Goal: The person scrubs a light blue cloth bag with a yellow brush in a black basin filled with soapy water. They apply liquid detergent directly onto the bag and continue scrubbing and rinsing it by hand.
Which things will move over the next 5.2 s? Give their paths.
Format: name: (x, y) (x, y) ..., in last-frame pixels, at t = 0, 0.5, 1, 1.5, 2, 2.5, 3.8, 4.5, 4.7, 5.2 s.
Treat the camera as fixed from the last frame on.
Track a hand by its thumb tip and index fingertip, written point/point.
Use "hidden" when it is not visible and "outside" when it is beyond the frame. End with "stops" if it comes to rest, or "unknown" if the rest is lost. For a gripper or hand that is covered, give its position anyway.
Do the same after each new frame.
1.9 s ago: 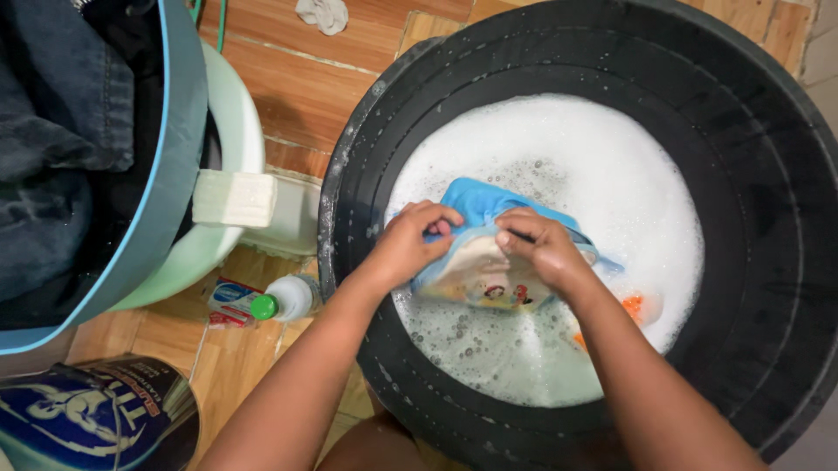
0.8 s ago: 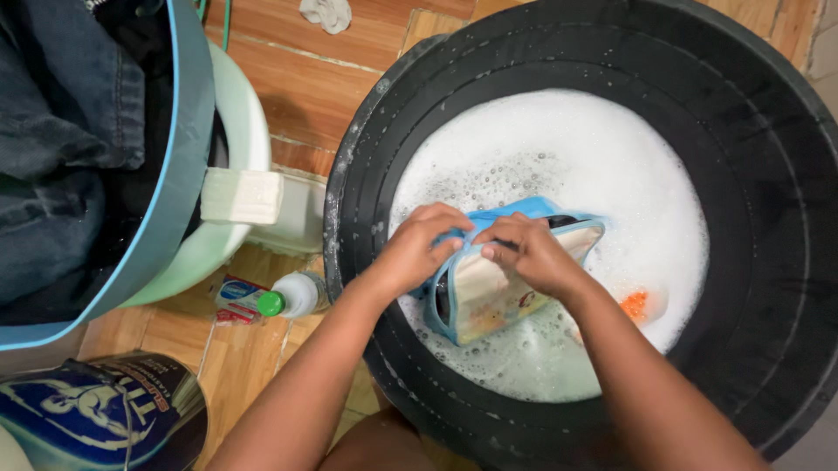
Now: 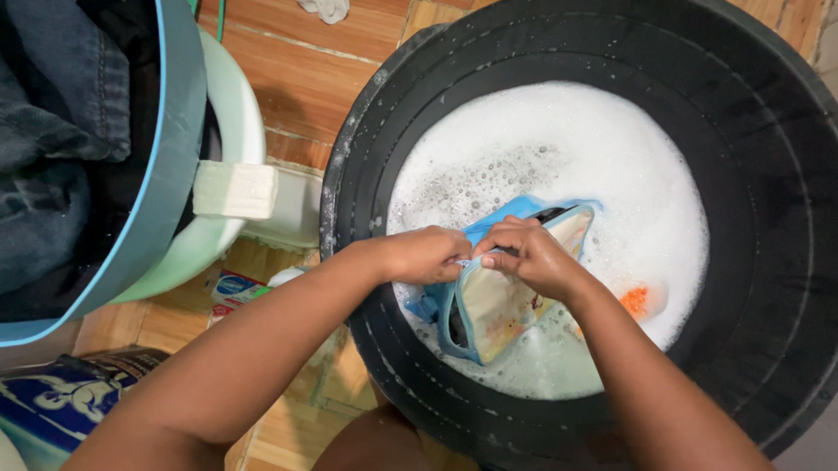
light blue cartoon-print bag: (498, 288) (494, 277) (491, 258) (501, 230) (488, 148) (501, 177) (484, 217) (478, 239) (474, 246) (482, 236)
left hand: (459, 270)/(464, 265) (453, 263)/(441, 255) (453, 239)/(444, 238) (438, 243)/(438, 242) (473, 172)/(446, 148) (458, 201)/(460, 179) (499, 176)/(482, 181) (475, 186)/(473, 153) (469, 207)/(468, 196) (486, 218)/(473, 214)
right hand: (480, 265)/(478, 257) (485, 244)/(483, 234) (489, 229)/(472, 217) (520, 178)/(517, 174) (533, 166)/(531, 181) (499, 198)/(512, 180) (512, 167)/(517, 165) (498, 179)/(505, 187) (496, 217)/(503, 214) (493, 216)/(510, 204)

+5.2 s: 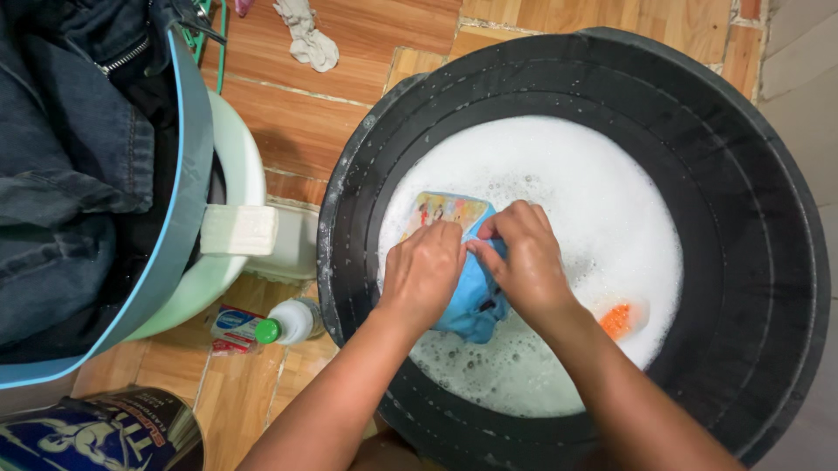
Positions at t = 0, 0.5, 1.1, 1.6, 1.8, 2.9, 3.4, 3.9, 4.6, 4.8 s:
light blue cartoon-print bag: (462, 264) (461, 210) (462, 232) (469, 225) (465, 227) (469, 215) (462, 215) (455, 230) (462, 262) (470, 268)
yellow brush with orange bristles: (617, 321) (617, 321) (617, 321) (617, 321) (617, 321) (617, 321) (617, 321) (617, 321) (564, 322) (539, 317)
left hand: (465, 247)/(453, 245) (420, 194)/(426, 190) (449, 310)/(446, 276) (444, 310)/(448, 288) (441, 310)/(447, 293) (465, 276)/(457, 259) (460, 278)/(451, 260) (423, 304)/(434, 288) (430, 269)/(415, 275) (440, 273)/(422, 258)
right hand: (472, 246)/(486, 234) (535, 271)/(532, 230) (521, 252)/(534, 242) (472, 308)/(485, 294) (479, 297)/(484, 295) (526, 244)/(532, 246) (520, 240)/(525, 241) (489, 285)/(498, 275) (572, 306)/(616, 310) (544, 299)/(558, 286)

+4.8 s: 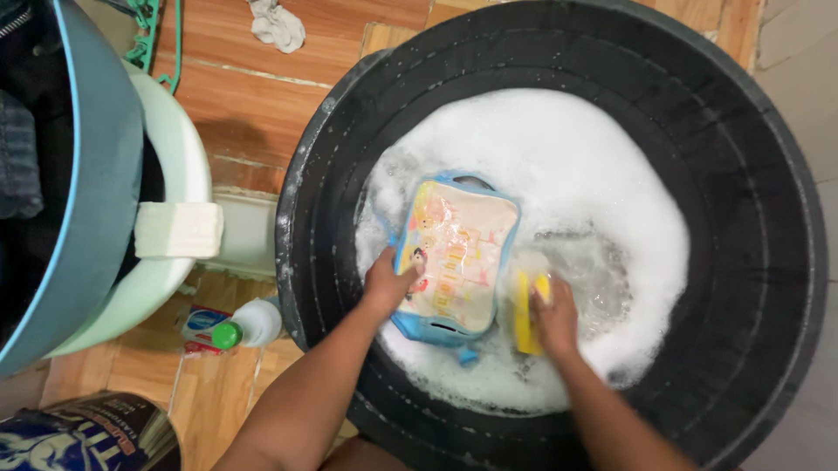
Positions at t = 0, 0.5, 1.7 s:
light blue cartoon-print bag: (454, 258) (459, 217) (444, 258)
yellow brush with orange bristles: (528, 310) (558, 276) (491, 211)
left hand: (422, 265)/(403, 249) (415, 271)/(378, 254) (401, 255)/(382, 247)
right hand: (535, 288)/(551, 274) (536, 276)/(582, 245) (478, 225)/(520, 201)

